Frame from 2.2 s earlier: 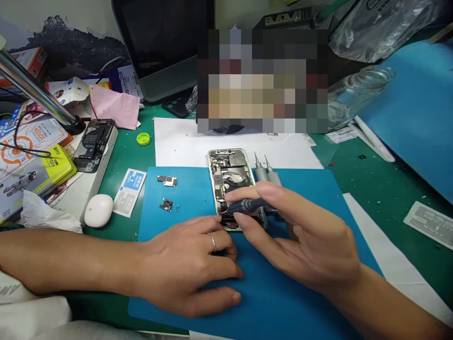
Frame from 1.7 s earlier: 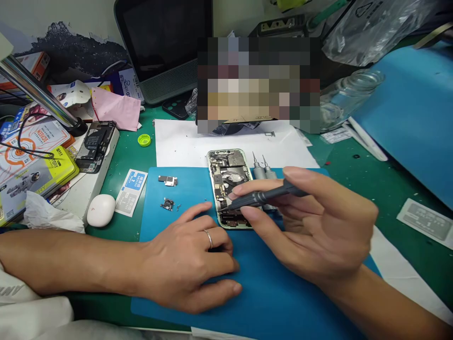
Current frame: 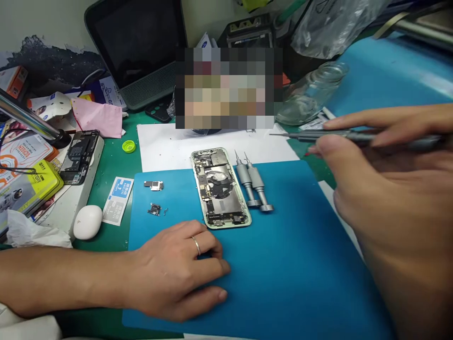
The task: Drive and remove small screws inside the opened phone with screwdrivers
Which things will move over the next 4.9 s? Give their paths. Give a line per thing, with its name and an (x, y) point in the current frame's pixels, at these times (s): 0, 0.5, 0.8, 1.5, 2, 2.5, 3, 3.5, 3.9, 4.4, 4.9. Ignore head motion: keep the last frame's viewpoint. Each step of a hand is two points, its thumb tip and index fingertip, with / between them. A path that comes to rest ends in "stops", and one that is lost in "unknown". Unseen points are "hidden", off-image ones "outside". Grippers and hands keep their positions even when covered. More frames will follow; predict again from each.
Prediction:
dark gray precision screwdriver: (259, 176) (269, 168) (266, 167) (272, 163) (251, 170) stops
silver precision screwdriver: (258, 183) (258, 183) (258, 183) (258, 183) (258, 183) (256, 170) (281, 144) (375, 122) hidden (317, 138) hidden
left hand: (231, 294)/(232, 275) (230, 296)/(234, 276) (228, 295)/(234, 276) (228, 288)/(234, 274) (229, 289)/(234, 275) (227, 293)/(233, 275) (227, 296)/(234, 275) (229, 298)/(234, 276) (230, 297)/(236, 276) (230, 297)/(235, 276) (233, 306)/(231, 289)

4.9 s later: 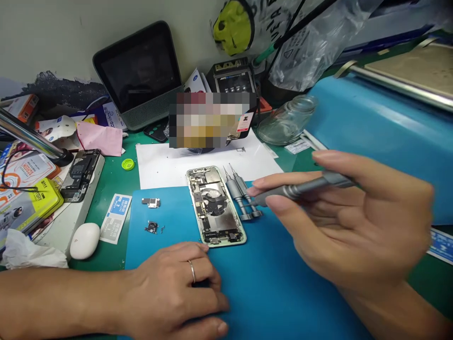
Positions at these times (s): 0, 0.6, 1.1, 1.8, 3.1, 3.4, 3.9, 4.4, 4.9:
silver precision screwdriver: (301, 190) (230, 234) (227, 239) (217, 243) (211, 243) (216, 241) stops
left hand: (233, 335)/(231, 315) (235, 338)/(233, 316) (237, 338)/(233, 315) outside/(231, 314) outside/(229, 313) outside/(230, 312) outside/(229, 312) outside/(231, 313) outside/(230, 313)
right hand: (267, 198)/(309, 153) (225, 238)/(215, 227) (226, 242)/(211, 230) (229, 250)/(212, 247) (225, 244)/(204, 242) (221, 241)/(208, 235) (223, 243)/(206, 235) (225, 244)/(206, 235) (218, 241)/(209, 235)

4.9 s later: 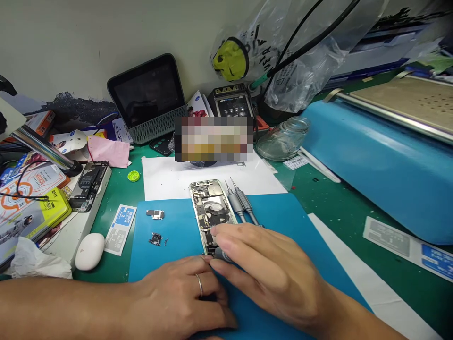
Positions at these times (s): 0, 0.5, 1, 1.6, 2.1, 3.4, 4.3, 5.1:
silver precision screwdriver: (222, 253) (226, 250) (238, 235) (232, 233) (224, 233) (232, 231) (230, 225) (227, 229)
left hand: outside/(235, 332) outside/(237, 330) outside/(240, 332) (234, 334)/(233, 319) (235, 332)/(234, 313) (236, 335)/(234, 313) (232, 335)/(234, 307) (234, 339)/(232, 302)
right hand: (223, 254)/(214, 247) (228, 251)/(212, 240) (232, 241)/(226, 207) (225, 240)/(218, 217) (218, 237)/(207, 226) (223, 235)/(213, 223) (225, 231)/(222, 216) (228, 237)/(225, 221)

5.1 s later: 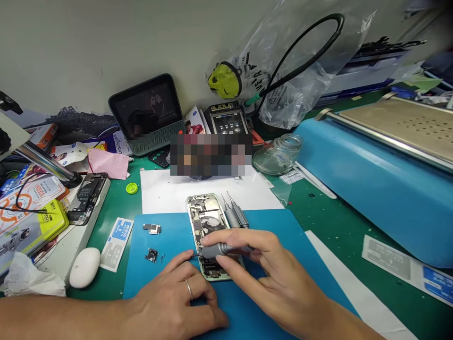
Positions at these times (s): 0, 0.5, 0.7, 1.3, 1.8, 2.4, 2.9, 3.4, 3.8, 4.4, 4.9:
silver precision screwdriver: (222, 249) (223, 249) (223, 249) (226, 248) (227, 248) (230, 245) (228, 247) (227, 246) (227, 244) (230, 239) (235, 236)
left hand: outside/(230, 326) outside/(228, 326) outside/(228, 325) outside/(229, 325) outside/(231, 326) outside/(230, 329) outside/(233, 330) outside/(238, 319) outside/(233, 288) outside/(228, 285) outside/(230, 288)
right hand: (224, 257)/(220, 242) (223, 256)/(220, 241) (223, 257)/(222, 242) (226, 255)/(227, 242) (226, 257)/(226, 242) (226, 253)/(226, 236) (223, 254)/(225, 238) (225, 254)/(227, 238) (225, 252)/(227, 236) (226, 245)/(228, 230) (229, 242)/(235, 227)

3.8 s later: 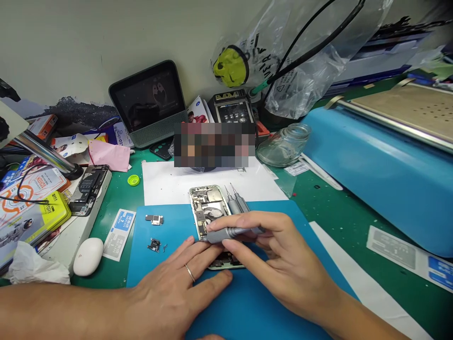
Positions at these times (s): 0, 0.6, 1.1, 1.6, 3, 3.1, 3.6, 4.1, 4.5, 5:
silver precision screwdriver: (231, 232) (233, 228) (238, 225) (245, 222) (264, 219) (269, 218) (255, 239) (269, 218) (276, 208) (259, 210)
left hand: outside/(234, 276) outside/(230, 273) outside/(232, 276) outside/(235, 279) outside/(245, 335) outside/(247, 336) outside/(253, 334) outside/(254, 333) stops
right hand: (228, 240)/(230, 225) (229, 234)/(232, 219) (232, 231)/(239, 215) (239, 228)/(249, 210) (248, 223)/(271, 190) (251, 223)/(280, 189) (243, 242)/(260, 218) unknown

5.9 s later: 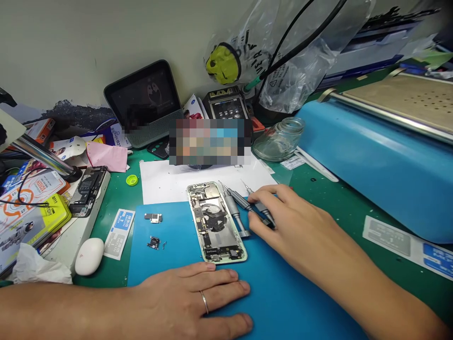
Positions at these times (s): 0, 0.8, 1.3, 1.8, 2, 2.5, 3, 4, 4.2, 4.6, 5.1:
dark gray precision screwdriver: (248, 205) (249, 196) (254, 194) (278, 193) (278, 195) (299, 204) (279, 195) (214, 256) (215, 256) (254, 249) (217, 263)
left hand: outside/(251, 321) outside/(253, 322) outside/(252, 322) outside/(254, 320) outside/(253, 321) outside/(254, 322) outside/(250, 322) outside/(253, 330) outside (211, 294)/(196, 303) (213, 303)/(189, 314)
right hand: (254, 207)/(248, 203) (259, 200)/(244, 192) (256, 198)/(244, 188) (270, 192)/(264, 192) (271, 192)/(268, 197) (287, 192)/(284, 198) (260, 193)/(261, 163) (219, 256)/(205, 253) (217, 257)/(203, 254) (237, 243)/(238, 226) (221, 261)/(209, 255)

